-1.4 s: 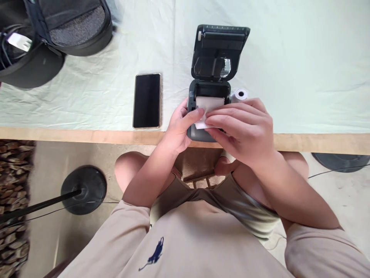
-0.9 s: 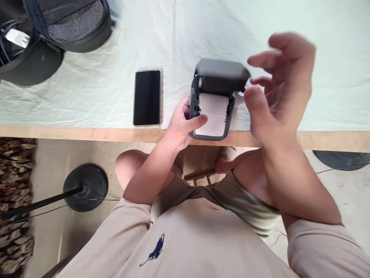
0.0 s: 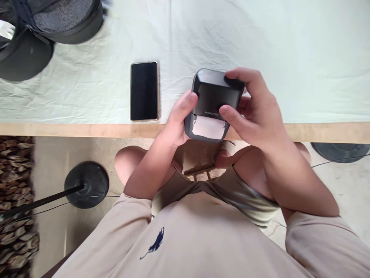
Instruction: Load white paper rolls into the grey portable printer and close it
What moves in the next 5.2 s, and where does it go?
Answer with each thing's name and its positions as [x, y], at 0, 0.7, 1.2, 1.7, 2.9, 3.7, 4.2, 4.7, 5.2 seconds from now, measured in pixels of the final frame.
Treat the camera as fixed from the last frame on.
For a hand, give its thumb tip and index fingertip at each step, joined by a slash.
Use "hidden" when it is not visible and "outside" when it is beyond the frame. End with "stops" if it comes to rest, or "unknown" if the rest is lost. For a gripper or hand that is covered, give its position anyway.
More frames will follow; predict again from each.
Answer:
grey portable printer: [213, 105] [217, 101] [218, 99] [216, 101] [208, 94] [212, 96] [212, 94] [215, 95] [211, 100]
thin white paper roll with wide core: [209, 127] [214, 104] [218, 98] [224, 95] [284, 71] stops
white paper roll with narrow core: [241, 83] [241, 83] [241, 83] [241, 83] [238, 86] [225, 88] [212, 96] [214, 99] [211, 121]
left hand: [200, 84]/[211, 91] [187, 76]/[207, 93] [209, 90]/[215, 92] [206, 92]/[212, 93] [188, 79]/[201, 84] [204, 87]/[211, 85] [207, 91]/[205, 93] [215, 110]/[206, 93] [212, 100]/[204, 87]
right hand: [216, 110]/[218, 80] [235, 93]/[248, 72] [225, 103]/[221, 88] [229, 107]/[223, 82] [224, 93]/[232, 75] [225, 107]/[215, 81] [211, 112]/[208, 115] [240, 73]/[256, 13] [220, 102]/[218, 69]

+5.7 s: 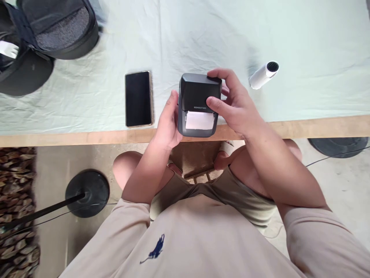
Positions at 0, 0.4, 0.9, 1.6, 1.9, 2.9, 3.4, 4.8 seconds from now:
thin white paper roll with wide core: [264, 76] [264, 76] [264, 76] [264, 76] [264, 76] [262, 74] [283, 57] [203, 104]
white paper roll with narrow core: [199, 120] [201, 126] [199, 124] [207, 104] [212, 99] [231, 94] stops
left hand: [178, 83]/[201, 87] [198, 97]/[199, 96] [180, 90]/[189, 95] [191, 93]/[200, 94] [188, 91]/[196, 95] [183, 85]/[192, 94] [185, 87]/[194, 93] [203, 114]/[196, 97]
right hand: [206, 104]/[204, 77] [203, 111]/[203, 81] [210, 121]/[208, 82] [210, 106]/[203, 93] [218, 108]/[213, 83] [247, 78]/[258, 63] [270, 69]/[279, 37] unknown

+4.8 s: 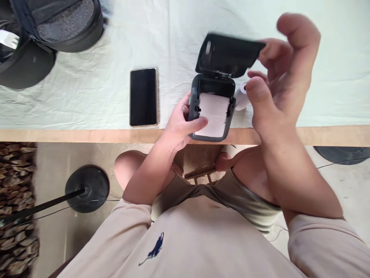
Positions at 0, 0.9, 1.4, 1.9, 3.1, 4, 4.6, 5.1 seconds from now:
thin white paper roll with wide core: [214, 106] [207, 129] [205, 129] [214, 103] [288, 71] [288, 74] [288, 77] [288, 77]
white paper roll with narrow core: [242, 95] [242, 95] [242, 95] [242, 95] [242, 95] [281, 69] [213, 102] [212, 104]
left hand: [213, 117]/[206, 97] [191, 88]/[208, 96] [181, 90]/[196, 95] [199, 83]/[208, 97] [183, 85]/[203, 88] [198, 89]/[206, 95] [196, 89]/[207, 96] [213, 114]/[206, 99]

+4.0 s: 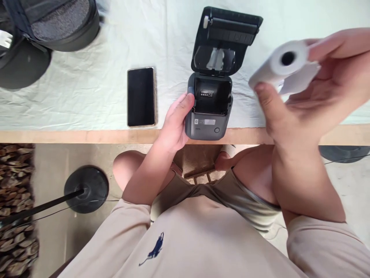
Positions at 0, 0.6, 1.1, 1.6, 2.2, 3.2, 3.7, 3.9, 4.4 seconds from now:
white paper roll with narrow core: [279, 68] [211, 102] [210, 104] [209, 125] [208, 123] [215, 105] [267, 74] [242, 85] [244, 83]
left hand: [195, 89]/[204, 94] [194, 89]/[205, 95] [211, 114]/[204, 99] [208, 123]/[198, 93] [186, 85]/[199, 90] [200, 93]/[207, 93] [195, 87]/[202, 91] [195, 87]/[204, 90] [190, 87]/[202, 90]
right hand: [255, 90]/[284, 55] [221, 100]/[213, 102] [229, 102]/[233, 87] [226, 96]/[223, 74] [226, 100]/[222, 70] [219, 108]/[209, 93] [244, 87]/[254, 72] [233, 99]/[239, 77] [276, 87]/[284, 68]

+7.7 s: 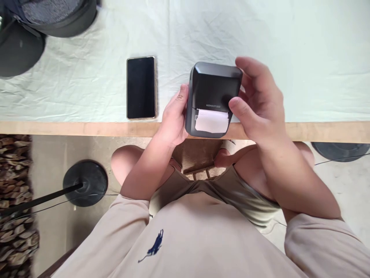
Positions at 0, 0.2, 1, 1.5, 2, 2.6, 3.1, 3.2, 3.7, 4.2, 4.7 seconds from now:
grey portable printer: [213, 100] [213, 101] [214, 97] [210, 95] [211, 94] [209, 93] [211, 95] [212, 93] [213, 93] [212, 94] [211, 91]
thin white paper roll with wide core: [212, 120] [209, 124] [218, 97] outside [290, 55] stops
white paper roll with narrow core: [249, 77] [249, 77] [249, 77] [249, 77] [249, 77] [253, 69] [294, 50] [296, 37] [213, 84] [213, 90] [210, 95]
left hand: [187, 72]/[205, 85] [191, 72]/[206, 85] [196, 81]/[205, 87] [187, 77]/[204, 82] [185, 74]/[204, 84] [186, 72]/[204, 83] [181, 71]/[199, 76] [186, 70]/[203, 79] [198, 76]/[207, 85] [197, 78]/[211, 85] [209, 96]/[204, 90]
right hand: [225, 104]/[228, 63] [221, 118]/[225, 71] [221, 103]/[215, 85] [326, 52]/[347, 14] [279, 78]/[297, 42] [242, 79]/[255, 44] [280, 63]/[285, 11] [264, 72]/outside [223, 87]/[217, 95] [226, 79]/[214, 88] [209, 119]/[206, 126]

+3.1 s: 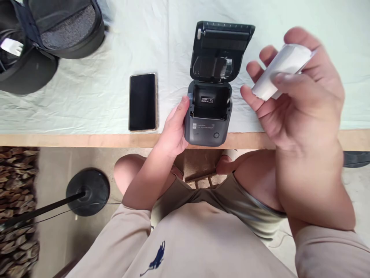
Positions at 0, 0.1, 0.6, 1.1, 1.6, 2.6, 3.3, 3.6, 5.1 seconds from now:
white paper roll with narrow core: [281, 71] [278, 67] [209, 100] [210, 105] [207, 111] [212, 112] [206, 130] [206, 131] [290, 64]
left hand: [179, 87]/[197, 89] [184, 87]/[200, 93] [195, 92]/[204, 99] [194, 94]/[208, 99] [206, 110]/[201, 104] [214, 128]/[206, 103] [206, 103]/[199, 94] [188, 90]/[196, 96] [185, 88]/[196, 94]
right hand: [272, 80]/[272, 36] [255, 90]/[270, 25] [219, 100]/[214, 108] [222, 94]/[211, 101] [206, 132]/[204, 138] [238, 98]/[227, 96] [210, 114]/[212, 84] [222, 111]/[217, 81] [267, 86]/[273, 56]

